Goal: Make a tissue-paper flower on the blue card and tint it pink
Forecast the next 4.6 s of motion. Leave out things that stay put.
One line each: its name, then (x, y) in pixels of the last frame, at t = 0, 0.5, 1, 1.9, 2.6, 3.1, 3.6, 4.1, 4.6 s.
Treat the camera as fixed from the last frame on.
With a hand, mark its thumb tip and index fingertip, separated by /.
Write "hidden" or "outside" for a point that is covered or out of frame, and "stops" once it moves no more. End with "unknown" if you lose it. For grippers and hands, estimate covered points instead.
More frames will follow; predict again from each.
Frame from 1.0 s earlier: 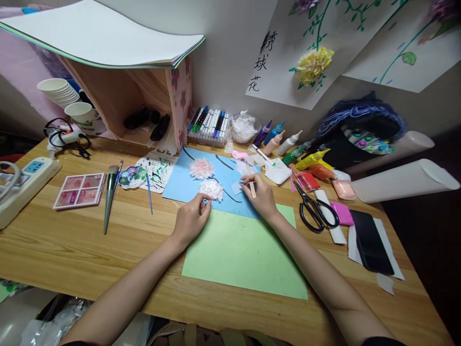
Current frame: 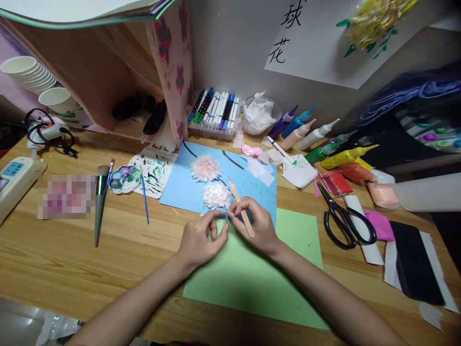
wooden craft stick: (241, 207) (254, 221) (248, 214) (249, 213) (251, 219) (238, 217) (210, 189) (249, 205) (237, 216)
small white tissue square: (226, 217) (225, 214) (225, 206) (224, 204) (222, 207) (219, 208) (215, 209) (222, 210) (216, 209)
left hand: (225, 226)/(225, 217) (221, 218)/(220, 220) (221, 214)/(223, 211) (223, 211)/(223, 208) (219, 215)/(220, 209) (217, 215)/(219, 211) (215, 214)/(218, 213) (217, 211)/(219, 207) (216, 208)/(216, 206)
right hand: (232, 214)/(237, 215) (263, 216)/(244, 225) (252, 207)/(239, 219) (253, 205)/(239, 217) (259, 213)/(243, 227) (240, 210)/(236, 225) (198, 175)/(206, 196) (248, 185)/(247, 213) (238, 209)/(236, 226)

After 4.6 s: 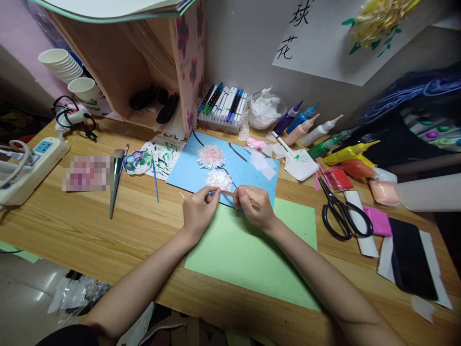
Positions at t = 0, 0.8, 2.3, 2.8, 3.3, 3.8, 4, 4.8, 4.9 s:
wooden craft stick: (238, 197) (232, 179) (231, 180) (233, 176) (274, 168) (265, 159) (272, 161) (262, 157) (261, 160)
left hand: (219, 191)/(219, 191) (199, 181)/(197, 182) (199, 181)/(197, 182) (199, 181)/(197, 182) (197, 181)/(197, 183) (201, 181)/(200, 183) (202, 181)/(201, 182) (211, 187)/(210, 186) (211, 187)/(210, 186)
right hand: (239, 189)/(237, 206) (226, 162)/(230, 186) (227, 165)/(228, 189) (227, 159)/(232, 185) (268, 168)/(268, 170) (262, 161)/(259, 162) (267, 160)/(266, 161) (257, 163)/(257, 161) (257, 163)/(255, 162)

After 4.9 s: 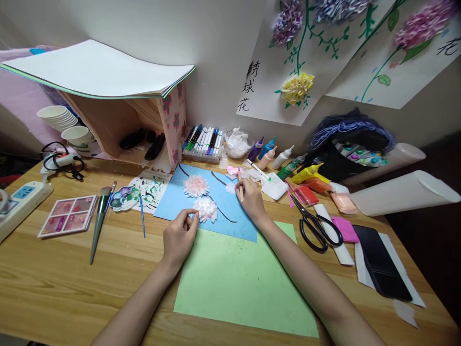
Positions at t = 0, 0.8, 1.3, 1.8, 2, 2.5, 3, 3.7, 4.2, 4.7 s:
wooden craft stick: (241, 185) (222, 216) (231, 218) (228, 232) (229, 230) (223, 205) (250, 198) (251, 189) (263, 191) (251, 199)
small white tissue square: (235, 188) (215, 222) (213, 217) (209, 218) (211, 218) (211, 213) hidden hidden hidden hidden
small white tissue square: hidden hidden hidden hidden hidden hidden hidden (240, 190) (246, 190) (235, 200)
left hand: (198, 216)/(197, 215) (211, 229)/(211, 225) (207, 221)/(206, 222) (207, 218)/(205, 219) (199, 212)/(197, 213) (190, 212)/(187, 204) (190, 212)/(186, 204) (188, 211)/(186, 204) (189, 211)/(187, 204) (232, 208)/(231, 204)
right hand: (238, 189)/(236, 188) (222, 229)/(221, 230) (229, 223)/(224, 224) (234, 232)/(229, 241) (232, 228)/(229, 239) (220, 189)/(222, 213) (249, 190)/(244, 201) (249, 192)/(246, 192) (257, 193)/(255, 192) (245, 203)/(243, 203)

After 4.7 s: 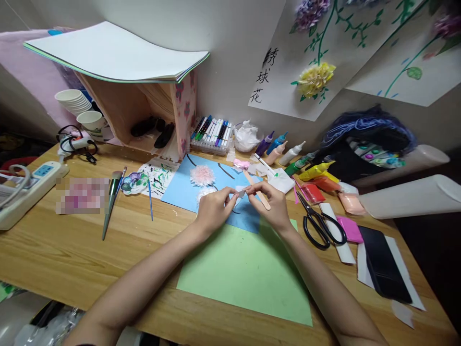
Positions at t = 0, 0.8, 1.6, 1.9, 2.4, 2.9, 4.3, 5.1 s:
wooden craft stick: (256, 190) (236, 226) (234, 222) (235, 214) (239, 203) (235, 215) (231, 217) (249, 191)
small white tissue square: (241, 191) (214, 215) (218, 208) (218, 206) (216, 207) (216, 207) (216, 207) hidden
left hand: (237, 198)/(236, 194) (212, 214)/(210, 217) (201, 198)/(200, 199) (195, 197)/(191, 194) stops
right hand: (251, 195)/(249, 195) (240, 227)/(237, 237) (234, 223)/(231, 230) (237, 206)/(235, 223) (243, 186)/(238, 211) (236, 207)/(233, 225) (231, 209)/(230, 224) (241, 196)/(243, 194)

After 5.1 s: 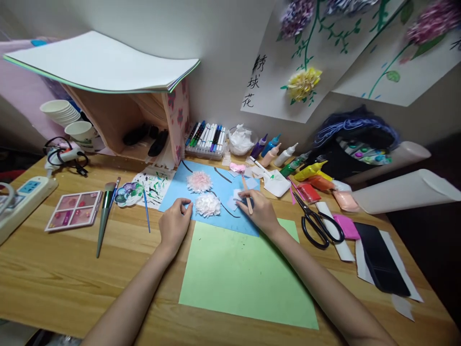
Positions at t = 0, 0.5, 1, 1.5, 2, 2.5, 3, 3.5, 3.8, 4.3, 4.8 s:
wooden craft stick: (247, 195) (253, 197) (246, 190) (233, 215) (233, 216) (236, 230) (234, 221) (235, 232) (231, 227) (234, 222) (238, 225)
small white tissue square: (238, 194) (239, 192) (238, 190) (217, 221) (215, 247) (210, 240) (217, 224) (213, 215) stops
left hand: (191, 204)/(189, 204) (199, 208)/(199, 205) (212, 217)/(212, 212) (214, 221)/(213, 221) (215, 242)/(205, 237) (206, 234)/(204, 236) (213, 221)/(214, 223) (212, 213)/(212, 214) (210, 210)/(208, 211) (190, 205)/(185, 195) (190, 205)/(185, 195)
right hand: (239, 201)/(241, 198) (242, 201)/(245, 200) (243, 192)/(240, 193) (225, 221)/(229, 219) (227, 223)/(228, 223) (241, 225)/(237, 240) (238, 216)/(233, 231) (240, 230)/(236, 243) (234, 228)/(231, 238) (237, 214)/(234, 231) (242, 215)/(237, 236)

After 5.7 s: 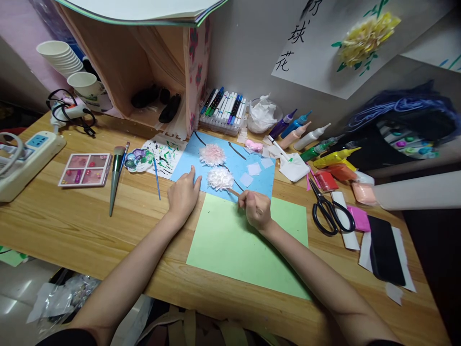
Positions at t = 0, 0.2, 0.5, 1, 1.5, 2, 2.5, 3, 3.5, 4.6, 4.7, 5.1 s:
wooden craft stick: (244, 200) (244, 187) (238, 171) (255, 181) (246, 194) (243, 199) (244, 193) (244, 207) (239, 213) (235, 206) stops
small white tissue square: (246, 179) (247, 179) (247, 179) (247, 179) (229, 196) (222, 201) (223, 193) (219, 191) (216, 193) (218, 190) stops
left hand: (200, 178)/(195, 168) (200, 178)/(195, 167) (200, 178)/(195, 168) (198, 177)/(194, 168) (227, 201)/(227, 197) (219, 200)/(217, 203) (219, 191)/(219, 193) (217, 189)/(214, 191) (215, 189)/(213, 194) (214, 189)/(212, 194) (214, 189)/(212, 194) (199, 178)/(203, 170)
right hand: (248, 193)/(241, 210) (245, 172)/(242, 195) (230, 151)/(236, 177) (250, 186)/(250, 185) (236, 202)/(240, 200) (251, 193)/(241, 208) (253, 183)/(239, 198) (253, 209)/(241, 218) (243, 222)/(237, 224) (235, 209)/(231, 214) (235, 209)/(231, 214) (234, 202)/(232, 211)

